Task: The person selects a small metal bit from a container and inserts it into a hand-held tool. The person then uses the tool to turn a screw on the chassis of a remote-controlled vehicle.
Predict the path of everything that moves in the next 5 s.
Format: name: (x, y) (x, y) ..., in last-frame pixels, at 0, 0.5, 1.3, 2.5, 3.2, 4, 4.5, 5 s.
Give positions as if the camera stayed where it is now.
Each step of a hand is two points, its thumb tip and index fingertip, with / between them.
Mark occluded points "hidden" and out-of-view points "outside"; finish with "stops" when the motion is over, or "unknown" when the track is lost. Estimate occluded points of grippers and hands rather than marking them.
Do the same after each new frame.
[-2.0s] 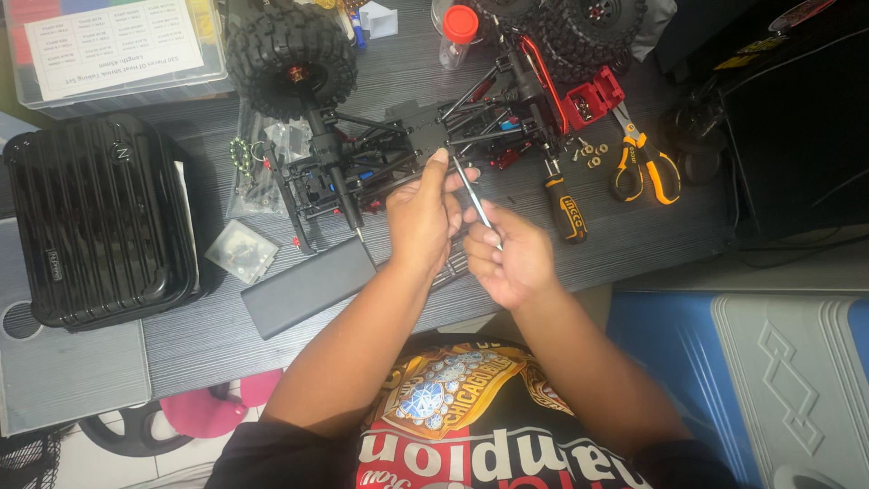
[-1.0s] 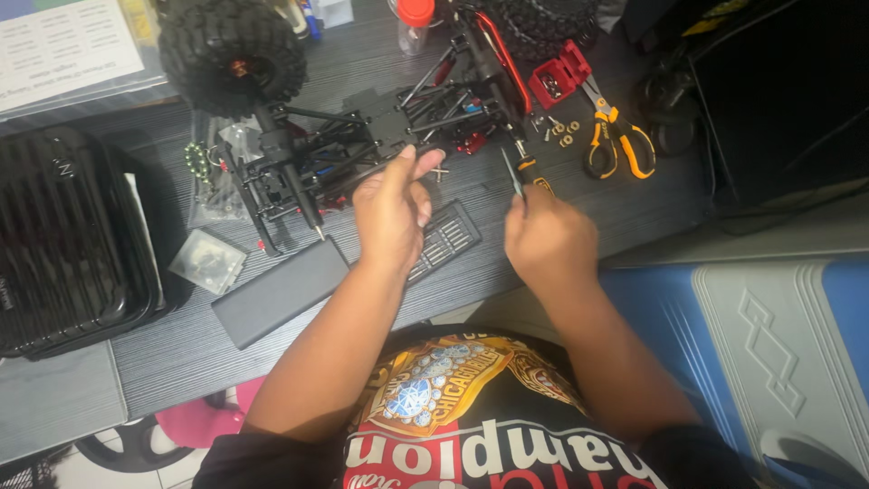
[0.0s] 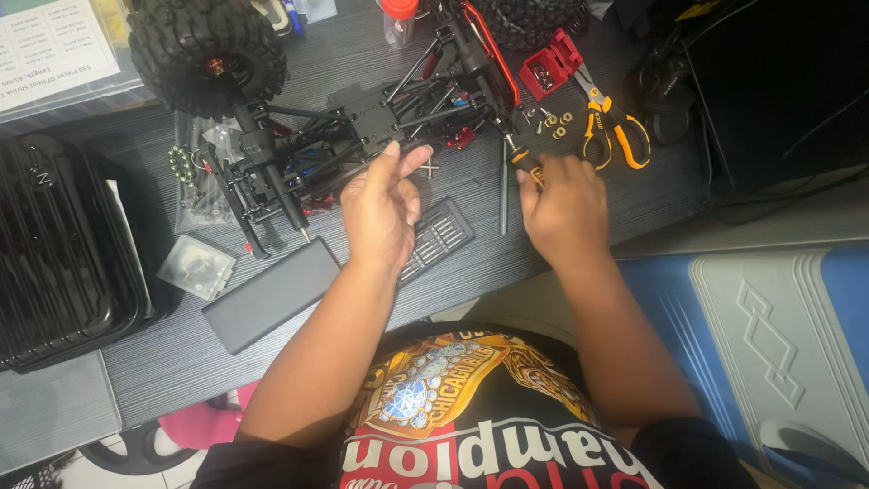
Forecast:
slim silver precision screwdriver: (504, 193) (504, 193) (504, 193) (504, 193) (504, 193) (506, 196) (435, 196) (435, 204)
black and orange Ingco screwdriver: (531, 168) (580, 245) (464, 231) (570, 207) (544, 160) (533, 169) stops
left hand: (389, 148)/(409, 159) (362, 145)/(398, 146) (369, 145)/(406, 153) (370, 146)/(405, 153) (369, 146)/(400, 152) (385, 149)/(409, 155) (414, 160)/(422, 155) (416, 157)/(426, 164)
right hand: (522, 176)/(541, 160) (594, 255)/(601, 249) (477, 239)/(467, 248) (577, 214)/(581, 211) (526, 172)/(562, 153) (503, 216)/(520, 222) (442, 223)/(455, 221) (449, 218)/(435, 229)

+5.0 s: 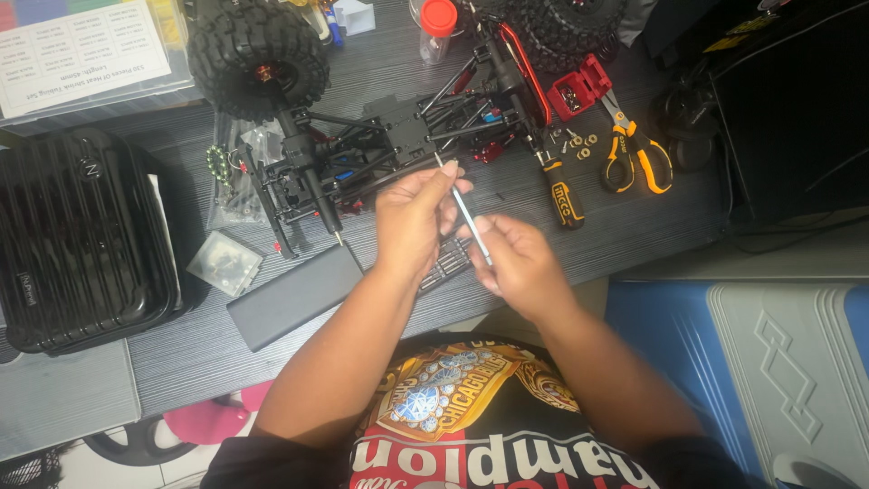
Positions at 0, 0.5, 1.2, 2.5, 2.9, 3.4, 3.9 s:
left hand: (450, 168)/(457, 174) (416, 153)/(444, 166) stops
right hand: (478, 227)/(463, 237) (484, 239)/(467, 256) (475, 234)/(465, 236) (470, 216)/(458, 217) (485, 209)/(469, 230) (480, 209)/(464, 223) (473, 213)/(464, 222)

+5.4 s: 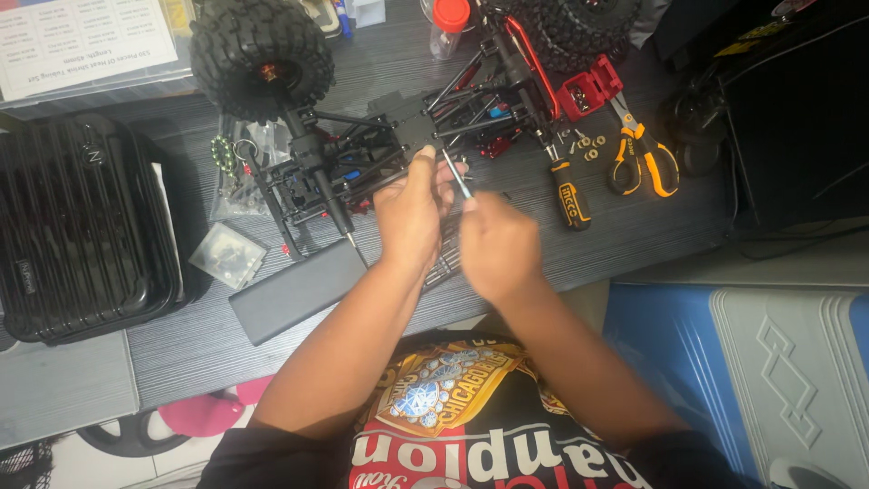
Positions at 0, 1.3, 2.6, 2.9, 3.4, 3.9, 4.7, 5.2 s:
right hand: (469, 206)/(474, 211) (499, 235)/(471, 240) (488, 219)/(471, 233) (500, 209)/(477, 230) (478, 214)/(461, 215) (490, 208)/(474, 224) (487, 206)/(468, 223) (481, 209)/(463, 215)

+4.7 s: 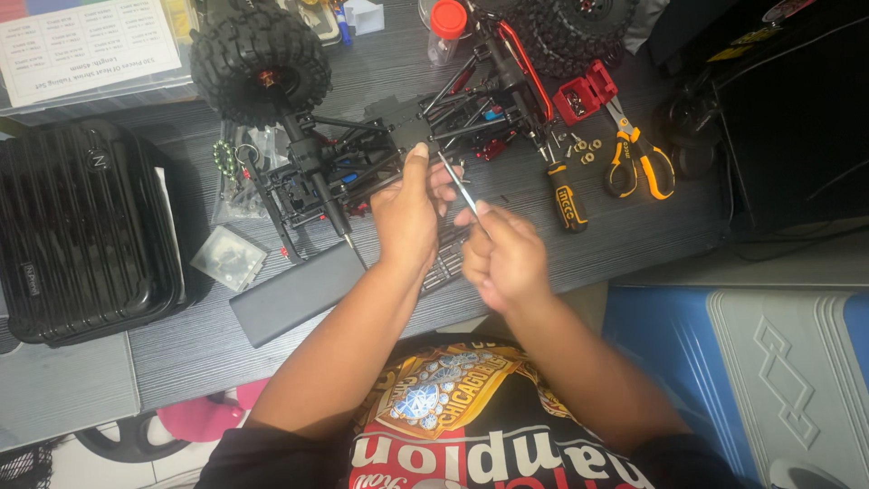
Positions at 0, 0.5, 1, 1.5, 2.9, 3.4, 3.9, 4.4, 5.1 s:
left hand: (420, 147)/(443, 164) (420, 150)/(440, 162) (419, 148)/(441, 164) (418, 150)/(438, 162) (418, 148)/(442, 165) (418, 150)/(441, 165) (451, 165)/(451, 161) (421, 147)/(444, 162) (407, 143)/(442, 163)
right hand: (484, 208)/(465, 225) (478, 211)/(460, 217) (471, 214)/(467, 210) (481, 208)/(464, 224) (466, 208)/(468, 209) (463, 209)/(458, 214) (474, 208)/(456, 212) (498, 252)/(484, 269) (478, 254)/(474, 255)

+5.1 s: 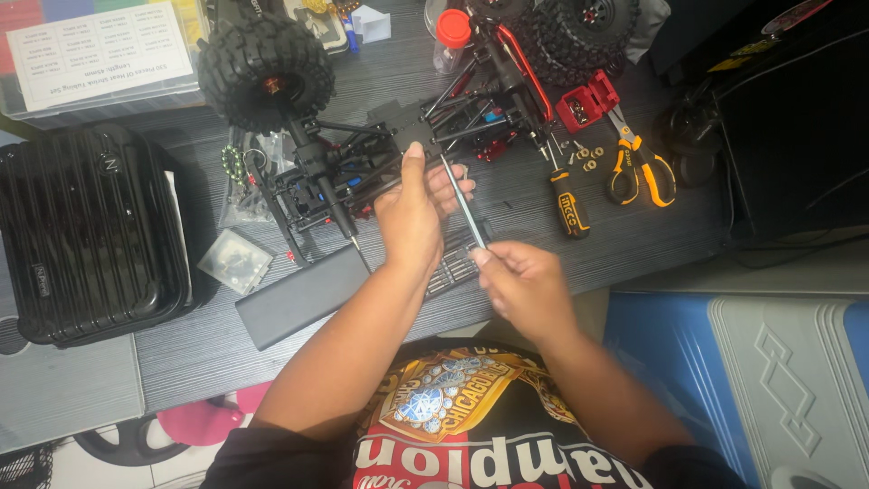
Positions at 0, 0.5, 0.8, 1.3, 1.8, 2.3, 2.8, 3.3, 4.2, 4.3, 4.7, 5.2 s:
left hand: (413, 147)/(447, 167) (410, 148)/(443, 166) (412, 147)/(446, 164) (410, 148)/(442, 164) (413, 147)/(445, 164) (412, 147)/(443, 163) (414, 147)/(445, 162) (413, 147)/(445, 163) (414, 148)/(445, 163) (431, 150)/(449, 165) (451, 160)/(453, 161) (412, 146)/(442, 162)
right hand: (482, 256)/(478, 257) (485, 246)/(482, 247) (500, 227)/(478, 239) (490, 226)/(476, 230) (481, 220)/(480, 216) (479, 208)/(471, 230) (480, 207)/(471, 229) (483, 202)/(476, 230) (473, 210)/(481, 201) (471, 211)/(479, 200) (504, 228)/(485, 246) (490, 236)/(497, 232)

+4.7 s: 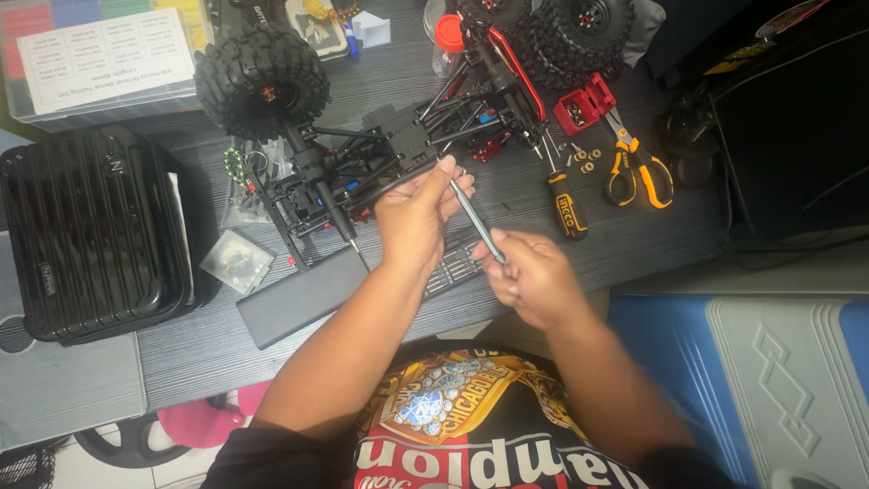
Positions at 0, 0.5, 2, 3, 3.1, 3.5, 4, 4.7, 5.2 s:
slim silver precision screwdriver: (474, 217) (476, 214) (474, 201) (474, 199) (477, 202) (470, 211) (478, 211) (470, 211) (468, 215)
left hand: (448, 164)/(450, 166) (410, 151)/(439, 167) (412, 150)/(443, 167) (414, 151)/(445, 166) (424, 155)/(446, 168) (453, 171)/(450, 161) stops
right hand: (501, 232)/(482, 249) (485, 239)/(492, 235) (479, 209)/(483, 206) (479, 204)/(482, 219) (476, 209)/(487, 213) (498, 226)/(479, 244) (485, 232)/(493, 231) (493, 231)/(479, 240) (494, 232)/(474, 249)

